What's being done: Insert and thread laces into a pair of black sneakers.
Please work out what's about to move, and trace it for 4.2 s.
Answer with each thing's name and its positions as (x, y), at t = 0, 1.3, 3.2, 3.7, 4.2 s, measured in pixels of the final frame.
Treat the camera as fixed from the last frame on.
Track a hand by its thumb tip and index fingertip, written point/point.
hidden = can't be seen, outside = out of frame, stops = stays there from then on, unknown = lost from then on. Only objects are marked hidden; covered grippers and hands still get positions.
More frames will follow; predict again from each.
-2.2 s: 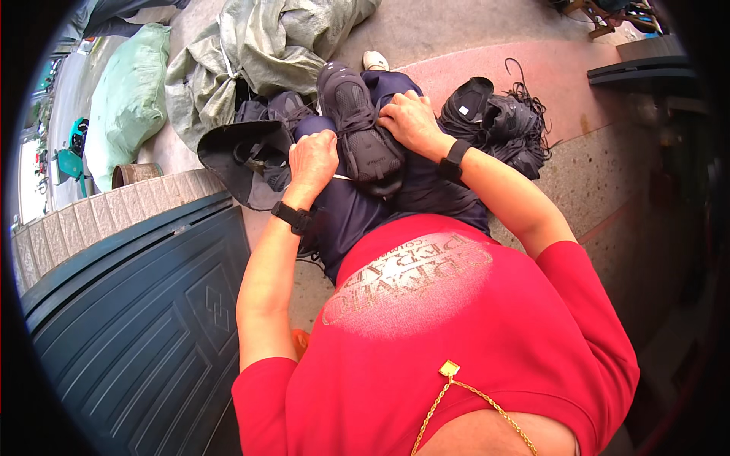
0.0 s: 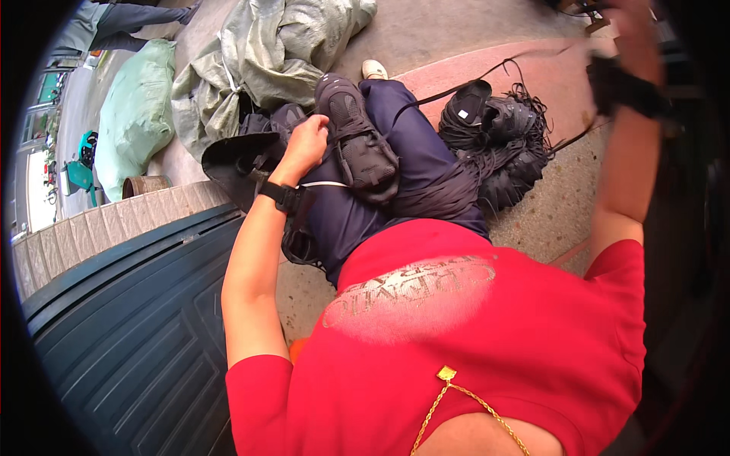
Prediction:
black shoelace: (439, 95) (396, 147) (510, 86) (449, 81) (378, 125)
left hand: (327, 133)/(326, 124) (359, 127)/(354, 123) (336, 143)/(338, 138) (348, 120)/(350, 110) (114, 164)/(115, 181)
right hand: outside (415, 162)/(436, 161) unknown

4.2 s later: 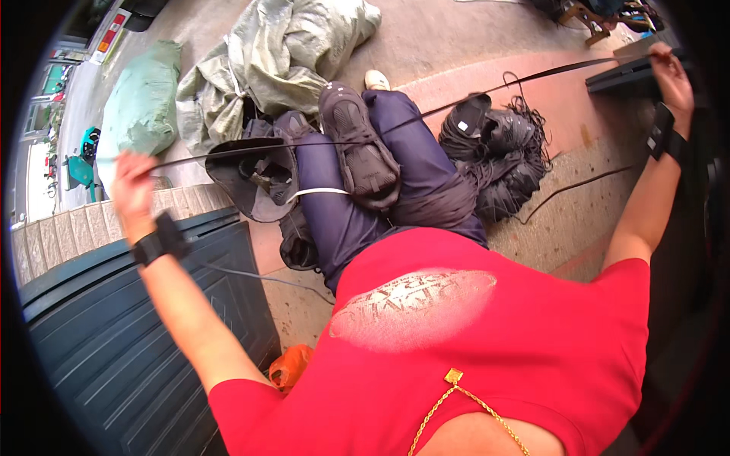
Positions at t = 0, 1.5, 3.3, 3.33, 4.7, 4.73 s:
black shoelace: (382, 132) (351, 137) (462, 93) (458, 95) (400, 147) (406, 148)
left hand: (119, 162)/(119, 179) (334, 166)/(331, 165) (351, 146)/(349, 140) (347, 148)/(345, 143) (363, 135)/(359, 131) (359, 135)/(355, 129)
right hand: (666, 60)/(661, 59) (377, 145)/(383, 142) (602, 2)/(598, 30) (602, 2)/(598, 30) (419, 168)/(434, 168) (430, 154)/(445, 157)

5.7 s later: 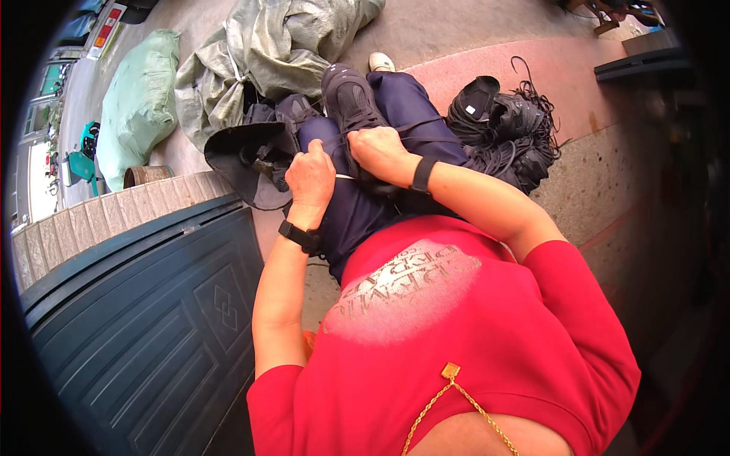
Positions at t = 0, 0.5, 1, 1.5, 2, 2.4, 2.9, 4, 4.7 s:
black shoelace: (359, 120) (454, 57) (453, 92) (308, 141) (358, 122) (360, 124) (351, 116) (362, 131) (368, 129)
left hand: (320, 152)/(315, 145) (331, 138)/(329, 135) (366, 133)/(369, 139) (87, 159)/(92, 158) (332, 141)/(336, 134) (354, 148)/(354, 142) (361, 143)/(355, 138) (357, 146)/(360, 138) (357, 143)/(355, 144)

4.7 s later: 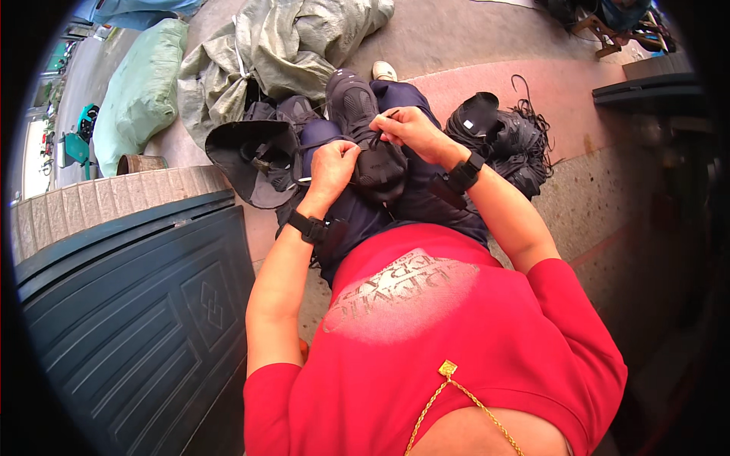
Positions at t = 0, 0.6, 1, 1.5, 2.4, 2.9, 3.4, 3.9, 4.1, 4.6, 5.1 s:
black sneaker: (365, 135) (366, 135) (369, 142) (366, 130) (365, 139) (345, 118) (341, 114) (360, 122) (347, 125) (365, 133) (363, 133)
black shoelace: (368, 135) (367, 128) (351, 119) (361, 119) (372, 147) (341, 134) (337, 129) (355, 141) (340, 138) (367, 143) (365, 137)
left hand: (356, 148)/(354, 149) (362, 146)/(357, 143) (364, 144)/(358, 139) (364, 135)/(360, 131) (203, 161)/(211, 159) (330, 154)/(327, 148) (322, 153)/(319, 151) (338, 155)/(338, 147) (332, 154)/(321, 160) (134, 160)/(141, 158) (323, 158)/(326, 155)
right hand: (375, 120)/(372, 130) (369, 123)/(367, 133) (346, 100)/(343, 89) (382, 143)/(380, 137) (494, 116)/(492, 111) (371, 149)/(370, 146) (353, 146)/(346, 140) (361, 147)/(354, 142) (357, 147)/(350, 138) (405, 151)/(405, 156) (404, 144)/(404, 143)

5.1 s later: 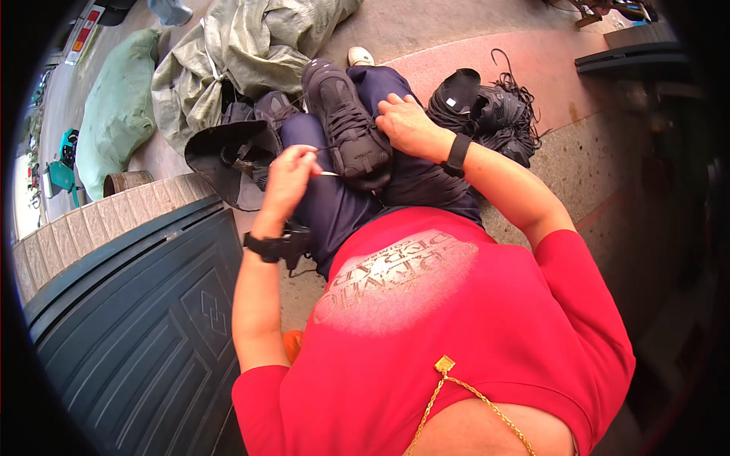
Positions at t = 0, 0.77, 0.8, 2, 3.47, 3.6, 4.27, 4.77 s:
black shoelace: (348, 128) (344, 123) (345, 122) (372, 121) (463, 73) (448, 88) (343, 120) (421, 107)
left hand: (307, 154)/(310, 150) (331, 148)/(327, 144) (331, 147)/(326, 144) (381, 112)/(378, 105) (364, 105)/(361, 90) (328, 115)/(331, 99) (324, 131)/(319, 115) (370, 129)/(373, 108)
right hand: (389, 130)/(389, 129) (383, 133)/(385, 130) (384, 132)/(386, 129) (378, 140)/(384, 133) unknown

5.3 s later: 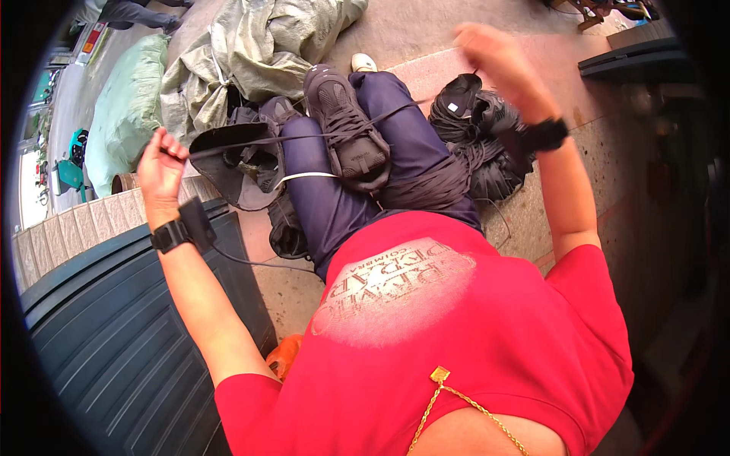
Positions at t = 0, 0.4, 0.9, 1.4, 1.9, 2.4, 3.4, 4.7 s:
black shoelace: (348, 130) (347, 128) (346, 128) (345, 127) (346, 129) (350, 122) (417, 107) (345, 94)
left hand: (158, 130)/(165, 128) (316, 144)/(323, 158) (324, 156)/(324, 158) (329, 150)/(327, 153) (341, 162)/(326, 157) (347, 141)/(339, 141) (330, 119)/(328, 113) (379, 137)/(387, 128)
right hand: (468, 41)/(460, 45) (381, 128)/(385, 128) (379, 132)/(384, 129) (378, 132)/(387, 130) (380, 144)/(386, 132) (382, 138)/(380, 131) (439, 11)/(431, 27) outside/(400, 12)

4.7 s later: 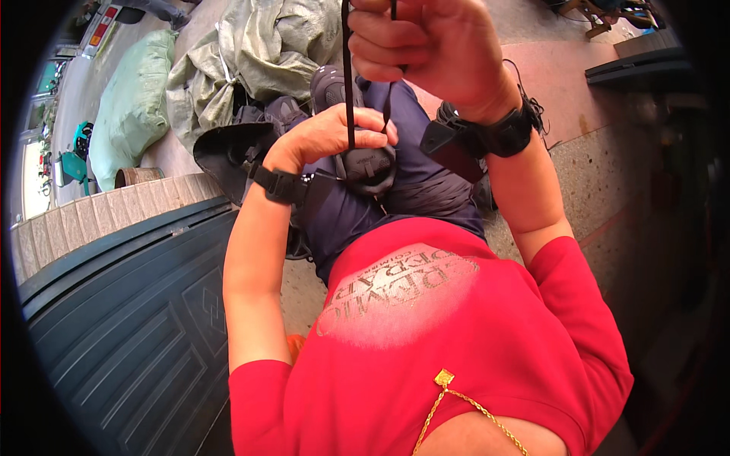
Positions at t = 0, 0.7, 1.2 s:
black shoelace: (351, 97) (356, 139) (354, 134)
left hand: (384, 140)/(392, 132) (306, 158)/(311, 157) (326, 167)/(326, 161)
right hand: outside/(410, 16) (399, 150)/(399, 147) (395, 142)/(393, 142)

